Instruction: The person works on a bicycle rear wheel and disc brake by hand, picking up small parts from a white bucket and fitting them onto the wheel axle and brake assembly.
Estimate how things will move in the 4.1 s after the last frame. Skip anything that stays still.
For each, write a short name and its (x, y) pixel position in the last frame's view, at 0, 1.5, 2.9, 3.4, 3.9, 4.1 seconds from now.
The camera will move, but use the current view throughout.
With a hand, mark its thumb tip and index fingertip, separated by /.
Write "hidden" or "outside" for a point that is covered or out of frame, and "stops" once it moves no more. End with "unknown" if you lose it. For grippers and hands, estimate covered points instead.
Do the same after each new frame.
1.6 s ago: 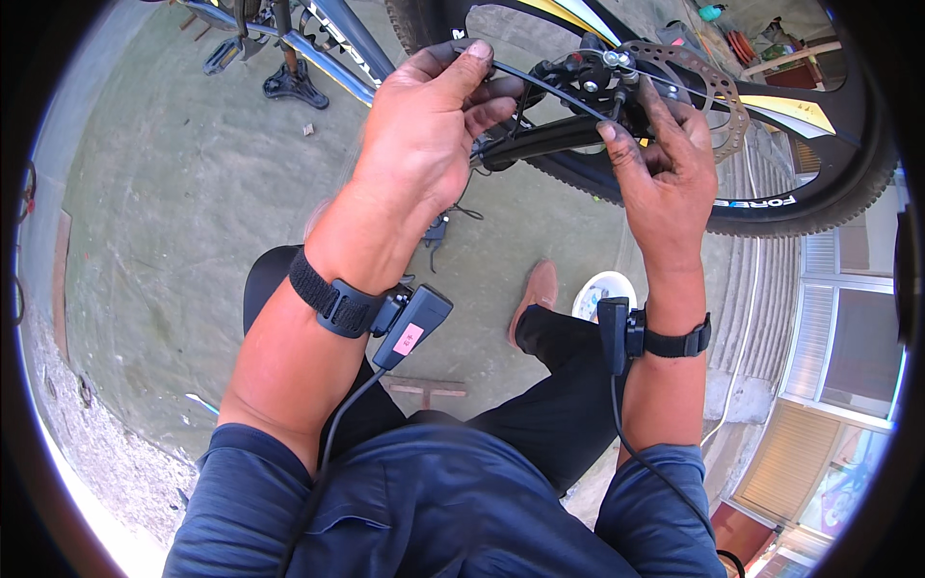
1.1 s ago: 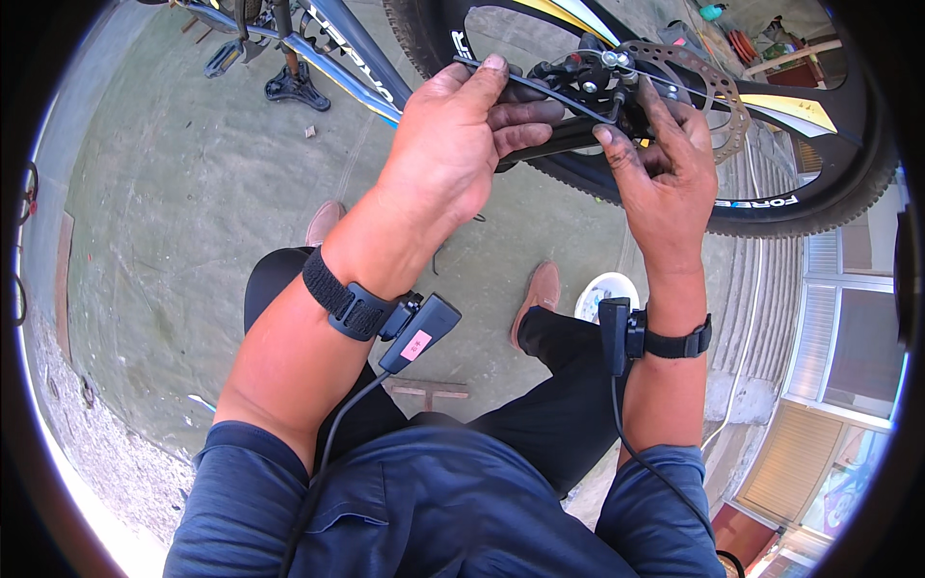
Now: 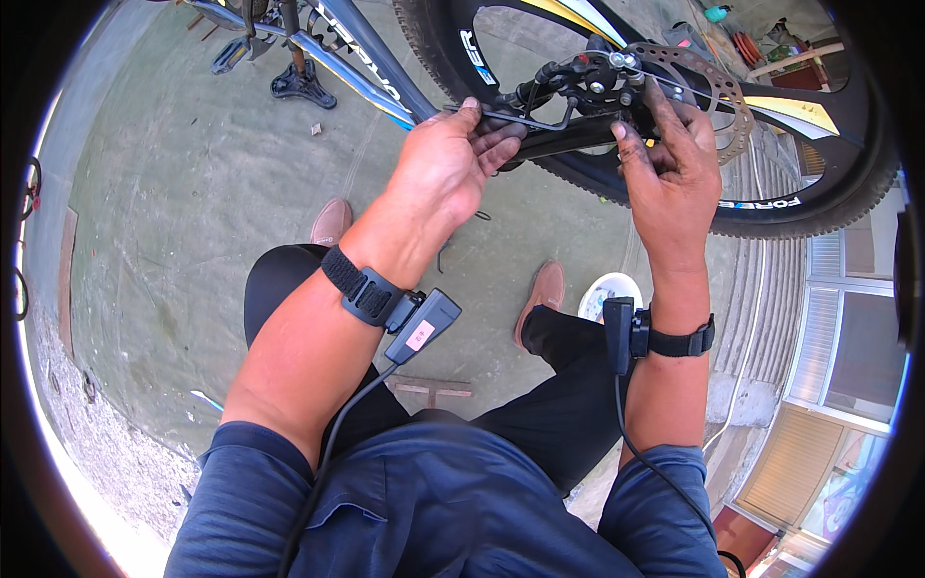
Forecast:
black L-shaped hex key: (517, 120) (514, 125) (513, 84) (664, 112) (632, 178) (616, 182)
left hand: (471, 100)/(487, 111) (476, 115)/(502, 120) (490, 52)/(497, 72) (605, 129)/(631, 99) (593, 173)/(608, 159) (576, 166)/(599, 152)
right hand: (621, 130)/(646, 85) (569, 132)/(650, 88) (573, 131)/(652, 86) (624, 142)/(653, 89) (655, 198)/(652, 181) (621, 203)/(620, 184)

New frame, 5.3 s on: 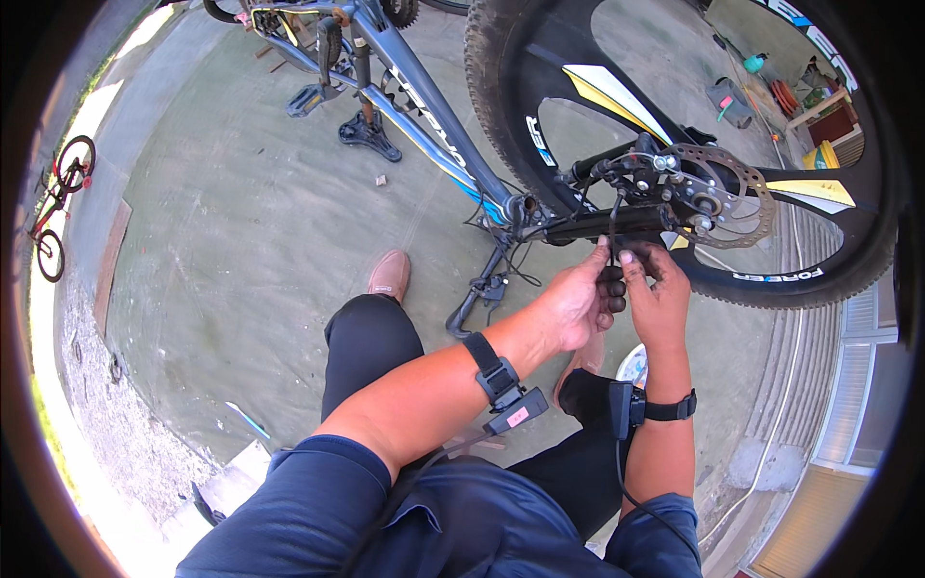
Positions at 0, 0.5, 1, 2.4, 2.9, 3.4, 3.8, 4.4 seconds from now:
black L-shaped hex key: (611, 243) (610, 239) (606, 238) (588, 232) (586, 229) (583, 226) stops
left hand: (602, 236)/(620, 271) (600, 238)/(623, 272) (592, 240)/(608, 262) (576, 224)/(592, 248) (572, 218)/(585, 242) (569, 216)/(579, 238) stops
right hand: (624, 257)/(631, 247) (617, 243)/(617, 225) (609, 244)/(607, 218) (586, 237)/(599, 208) (584, 233)/(600, 209) (583, 230)/(602, 206) stops

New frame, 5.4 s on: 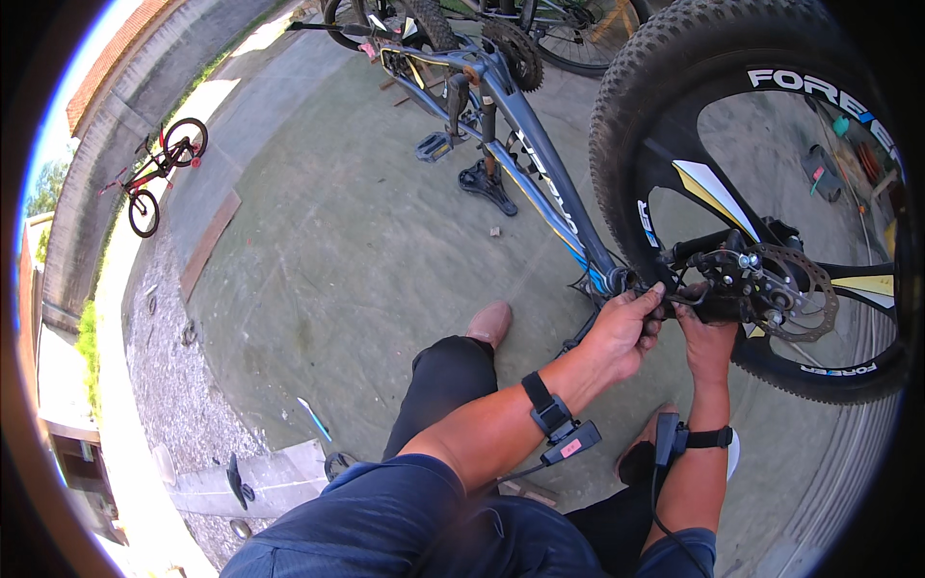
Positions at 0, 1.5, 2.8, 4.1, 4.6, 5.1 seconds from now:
black L-shaped hex key: (668, 298) (660, 288) (650, 281) (654, 278) (687, 299) (684, 315)
left hand: (659, 282)/(656, 299) (650, 271)/(641, 283) (618, 264)/(628, 274) (617, 252)/(627, 267) (685, 311)/(687, 288) (681, 319)/(671, 306)

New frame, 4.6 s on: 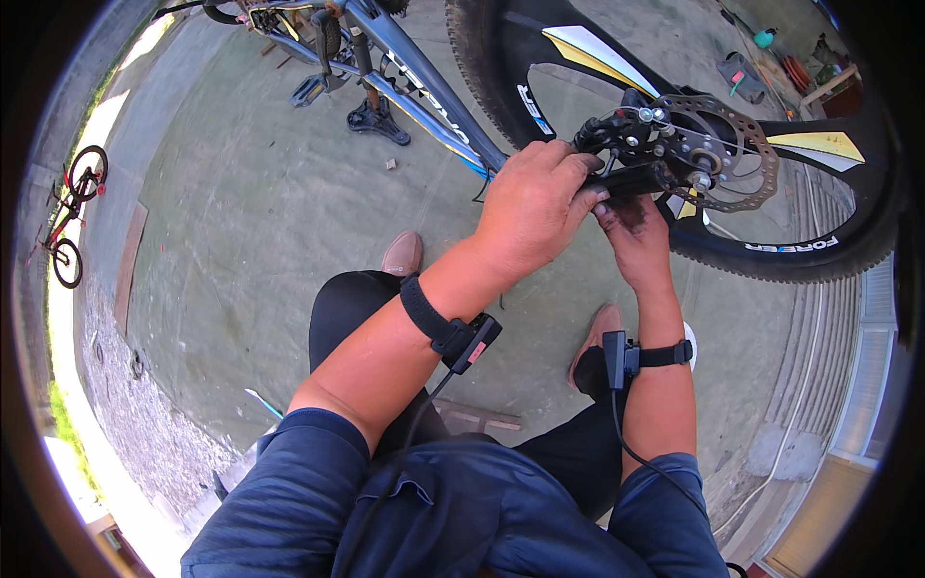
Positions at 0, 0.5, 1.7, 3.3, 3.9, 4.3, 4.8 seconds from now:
black L-shaped hex key: (596, 179) (599, 202) (590, 225) (581, 225) stops
left hand: (596, 193)/(593, 167) (594, 202)/(579, 190) (590, 142)/(569, 127) stops
right hand: (597, 208)/(613, 178) (604, 202)/(610, 186) (631, 216)/(620, 223) (619, 215)/(610, 221) stops

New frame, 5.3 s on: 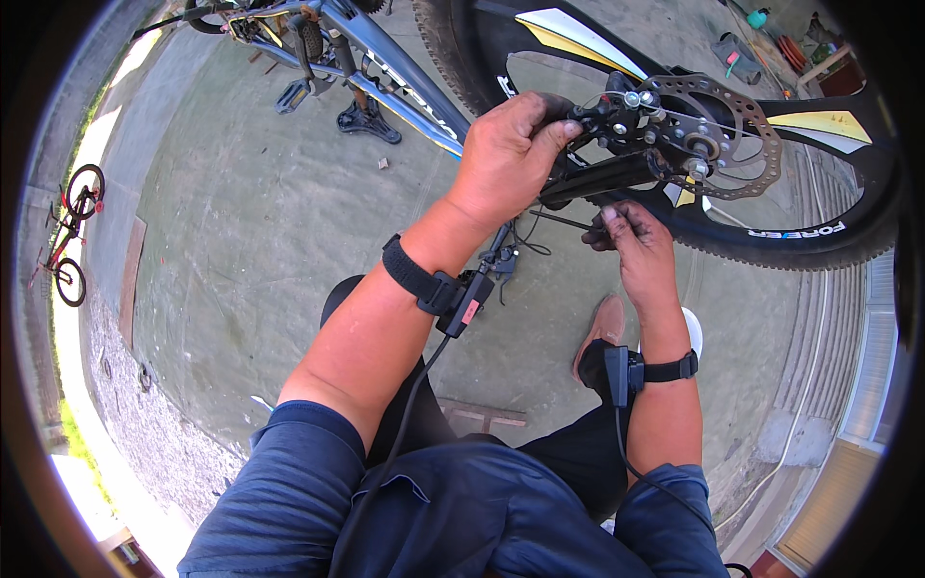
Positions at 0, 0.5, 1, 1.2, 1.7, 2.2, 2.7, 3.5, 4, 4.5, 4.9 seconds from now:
black L-shaped hex key: (568, 221) (572, 222) (572, 221) (572, 221) (571, 221) (571, 222) (575, 235) (580, 236) (578, 242) (586, 243) (586, 238)
left hand: (573, 130)/(564, 120) (573, 132)/(558, 122) (583, 134)/(563, 121) (576, 133)/(561, 123) (578, 133)/(562, 121) (569, 134)/(562, 123) (526, 107)/(525, 97) (460, 106)/(463, 95) (458, 101)/(460, 93) (462, 100)/(466, 90) (463, 99)/(467, 89)
right hand: (609, 208)/(599, 220) (611, 208)/(603, 221) (611, 209)/(603, 221) (611, 208)/(602, 221) (609, 209)/(601, 221) (609, 208)/(601, 221) (603, 218)/(597, 227) (591, 241)/(592, 233) (601, 243)/(596, 231) stops

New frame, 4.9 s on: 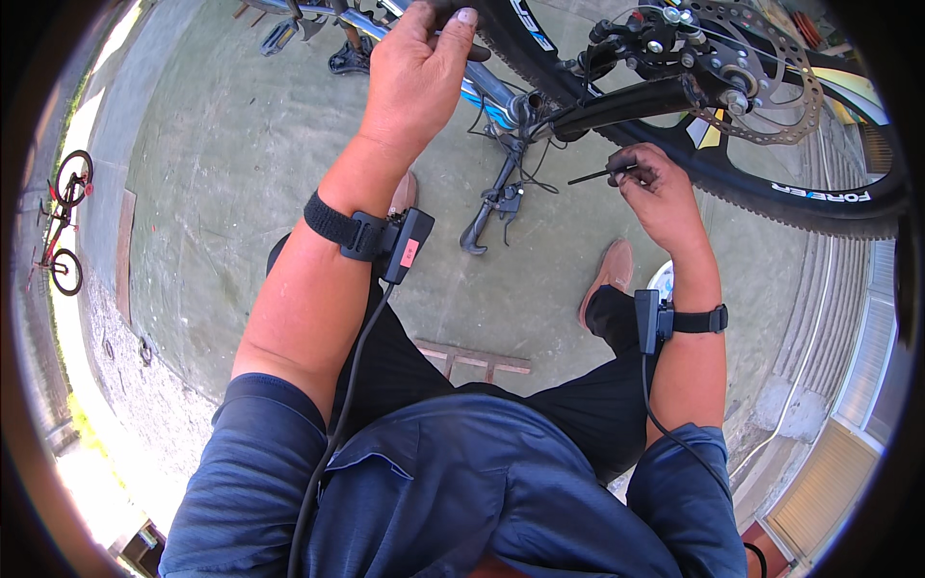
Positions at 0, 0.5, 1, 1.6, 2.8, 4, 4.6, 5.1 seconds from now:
black L-shaped hex key: (601, 173) (602, 176) (598, 186) (597, 206) (594, 199) (596, 192) (599, 185) (604, 189)
right hand: (625, 180)/(615, 168) (625, 181)/(613, 169) (616, 185)/(607, 173) (606, 187)/(603, 168) (608, 187)/(603, 162) (613, 200)/(611, 188) (612, 194)/(611, 184) (607, 195)/(610, 183)

